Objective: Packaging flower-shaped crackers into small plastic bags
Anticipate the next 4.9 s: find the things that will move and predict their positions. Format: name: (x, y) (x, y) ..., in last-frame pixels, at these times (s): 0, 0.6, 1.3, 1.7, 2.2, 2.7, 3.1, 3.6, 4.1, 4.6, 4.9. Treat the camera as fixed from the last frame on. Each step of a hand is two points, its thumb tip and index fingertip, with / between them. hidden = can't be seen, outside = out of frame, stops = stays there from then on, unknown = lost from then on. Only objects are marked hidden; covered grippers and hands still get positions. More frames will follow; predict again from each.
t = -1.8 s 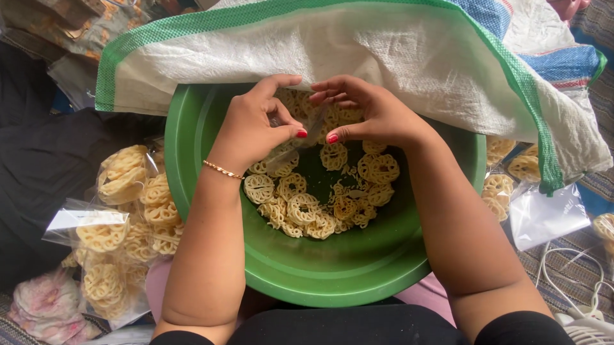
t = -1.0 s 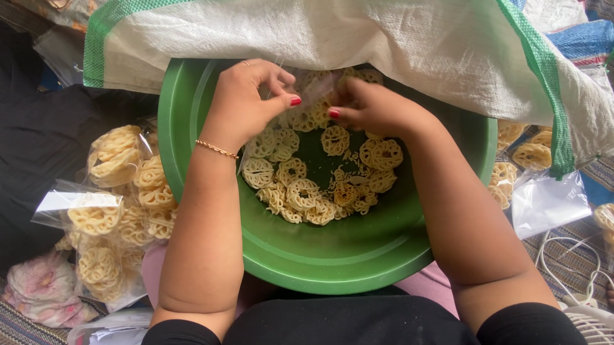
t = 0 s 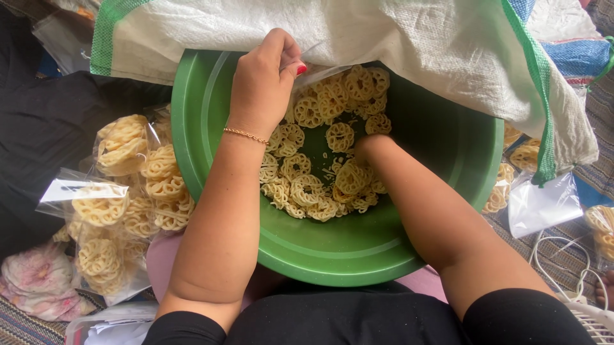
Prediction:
small clear plastic bag: (309, 86) (307, 80) (304, 85) (307, 98) (288, 81) (306, 78) (321, 91) (324, 125) (321, 117) (316, 121) (299, 91)
flower-shaped cracker: (353, 176) (318, 148) (379, 32) (342, 65) (292, 35) (291, 36) (319, 62) (331, 115) (330, 113) (308, 139) (296, 113)
flower-shaped cracker: hidden (332, 178) (332, 178) (332, 178) (332, 178) (330, 173) (372, 44) (393, 53) (370, 79) (335, 114) (311, 87)
left hand: (300, 65)/(293, 59) (303, 60)/(290, 53) (321, 69)/(292, 43) (337, 88)/(329, 57) (296, 34)/(278, 26) (277, 26)/(293, 26) (316, 78)/(323, 54) (325, 132)/(332, 100) (330, 129)/(332, 94) (333, 92)/(332, 90) (308, 60)/(298, 56)
right hand: (355, 171)/(359, 161) (331, 146)/(325, 129) (395, 56)/(411, 29) (377, 62)/(369, 48) (337, 160)/(330, 149) (330, 173)/(327, 154) (385, 43)/(391, 41) (387, 50)/(405, 26) (361, 77)/(372, 57) (394, 47)/(347, 79) (365, 131)/(367, 132)

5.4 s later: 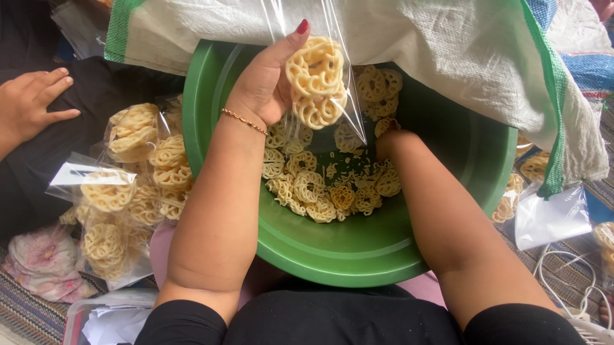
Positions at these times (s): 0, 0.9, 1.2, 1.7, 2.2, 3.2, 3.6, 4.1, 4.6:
small clear plastic bag: (315, 77) (333, 111) (341, 109) (332, 113) (332, 114) outside (54, 227) (58, 231) (58, 231)
flower-shaped cracker: (319, 103) (318, 133) (320, 138) (308, 148) (308, 143) hidden hidden hidden hidden
flower-shaped cracker: (315, 67) (341, 107) (342, 116) (328, 129) (328, 127) hidden hidden hidden hidden
flower-shaped cracker: (387, 127) (398, 46) (369, 87) (339, 104) (339, 106) hidden hidden hidden hidden
left hand: (305, 31)/(322, 54) (338, 132)/(352, 84) (347, 128)/(353, 95) (345, 113)/(352, 92) (344, 115)/(358, 82) outside (74, 209)/(58, 224) (142, 273)/(144, 278) (196, 179)/(184, 166)
right hand: (368, 148)/(372, 141) (412, 51)/(429, 25) (387, 77)/(392, 60) (385, 110)/(365, 89) (376, 79)/(378, 69) (399, 47)/(423, 21) (395, 53)/(419, 23) (403, 52)/(424, 24) (555, 183)/(548, 184)

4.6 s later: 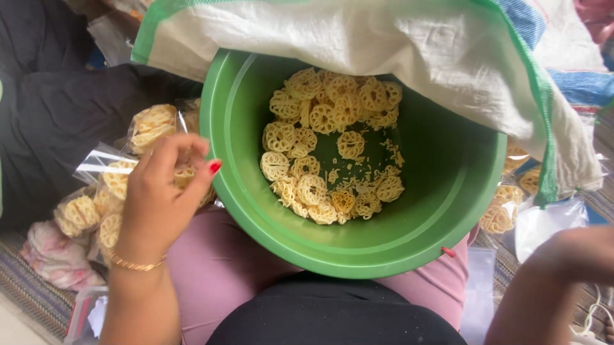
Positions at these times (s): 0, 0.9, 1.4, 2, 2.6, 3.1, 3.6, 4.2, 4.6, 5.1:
small clear plastic bag: (478, 292) (475, 283) (404, 99) (355, 93) (331, 103) (334, 101) (328, 103) (329, 102) (320, 87) (300, 82)
flower-shaped cracker: (312, 189) (312, 189) (312, 189) (312, 189) (312, 189) (312, 189) (312, 189) (312, 189) (312, 189) (319, 171)
left hand: (208, 166)/(199, 152) (232, 31)/(223, 24) (268, 41)/(278, 22) (328, 84)/(316, 82) (334, 119)/(329, 100) (324, 109)/(324, 106) (328, 117)/(328, 103) (330, 110)/(321, 105) (300, 76)/(300, 83) (293, 64)/(296, 70)
right hand: (549, 191)/(543, 192) (498, 289)/(497, 283) (416, 47)/(396, 51) (407, 49)/(338, 60) (343, 96)/(339, 92) (336, 99)/(342, 87) (335, 99)/(338, 93) (334, 108)/(342, 96) (361, 117)/(361, 121) (329, 192)/(323, 192)

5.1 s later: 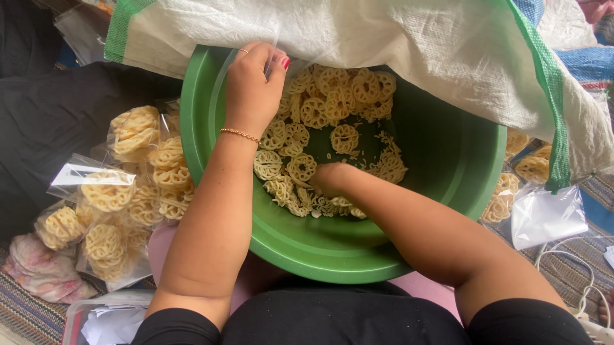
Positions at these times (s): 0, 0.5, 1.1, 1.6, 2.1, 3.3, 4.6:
small clear plastic bag: (288, 81) (308, 82) (306, 81) (307, 106) (301, 98) (314, 118) (289, 90)
flower-shaped cracker: (315, 170) (323, 147) (369, 46) (335, 74) (306, 64) (325, 107) (293, 97)
flower-shaped cracker: hidden hidden hidden hidden hidden (364, 60) (288, 63)
left hand: (279, 59)/(283, 66) (288, 61)/(287, 66) (292, 71)/(289, 75) (324, 103)/(325, 79) (302, 67)/(307, 54) (322, 122)/(330, 98) (298, 63)/(293, 51)
right hand: (324, 190)/(318, 190) (336, 138)/(321, 117) (388, 60)/(412, 37) (353, 80)/(361, 56) (353, 126)/(359, 125) (382, 48)/(392, 36) (354, 118)/(340, 80)

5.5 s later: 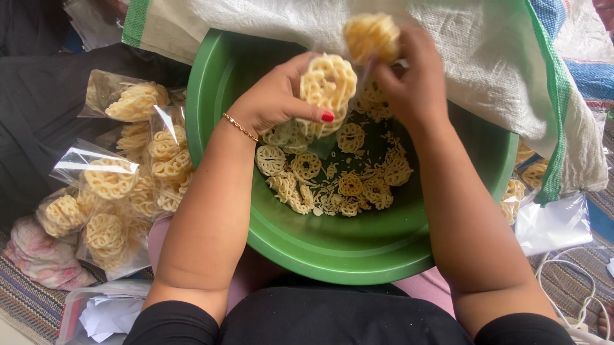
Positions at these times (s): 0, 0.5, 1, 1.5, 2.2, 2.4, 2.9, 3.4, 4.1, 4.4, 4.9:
small clear plastic bag: (321, 105) (321, 116) (322, 117) (318, 111) (320, 115) (331, 114) (359, 98) (358, 95) (334, 103) (341, 111) (336, 115)
flower-shaped cracker: (320, 115) (319, 127) (310, 142) (303, 143) (308, 147) (320, 145) (343, 128) (342, 120) (318, 136) hidden hidden
flower-shaped cracker: (328, 82) (332, 97) (325, 114) (314, 116) (318, 121) (334, 112) (359, 93) (361, 88) hidden hidden hidden
flower-shaped cracker: (372, 38) (382, 56) (348, 87) (333, 88) (332, 97) (349, 85) (378, 64) (381, 60) (342, 87) (352, 103) (341, 106)
left hand: (326, 119)/(332, 62) (331, 124)/(340, 83) (336, 117)/(343, 92) (335, 103)/(340, 83) (337, 97)/(343, 77) (327, 133)/(334, 72) (325, 110)/(324, 96) (323, 89)/(315, 86) (329, 133)/(341, 67) (336, 116)/(349, 95) (335, 144)/(352, 86)
right hand: (375, 63)/(386, 39) (399, 57)/(404, 21) (367, 75)/(357, 66) (378, 89)/(349, 68) (351, 83)/(364, 74) (367, 65)/(380, 62) (403, 36)/(418, 39) (413, 31)/(425, 39) (380, 64)/(373, 61) (362, 67)/(376, 65) (352, 82)/(371, 79)

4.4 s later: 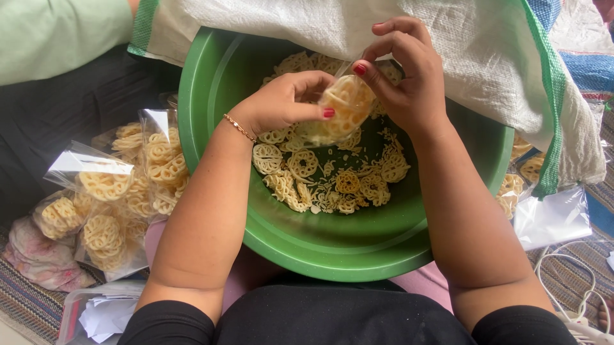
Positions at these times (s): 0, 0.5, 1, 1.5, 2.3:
small clear plastic bag: (336, 107) (330, 111) (322, 110) stops
flower-shaped cracker: (347, 100) (336, 103) (326, 105) (324, 104) (312, 106)
left hand: (331, 112)/(344, 92) (330, 142)/(347, 82) (324, 132)/(343, 82) (322, 132)/(342, 86) (319, 103)/(331, 92)
right hand: (356, 63)/(370, 60) (345, 78)/(365, 74) (346, 78)/(356, 77) (339, 93)/(350, 83) (376, 182)/(380, 134)

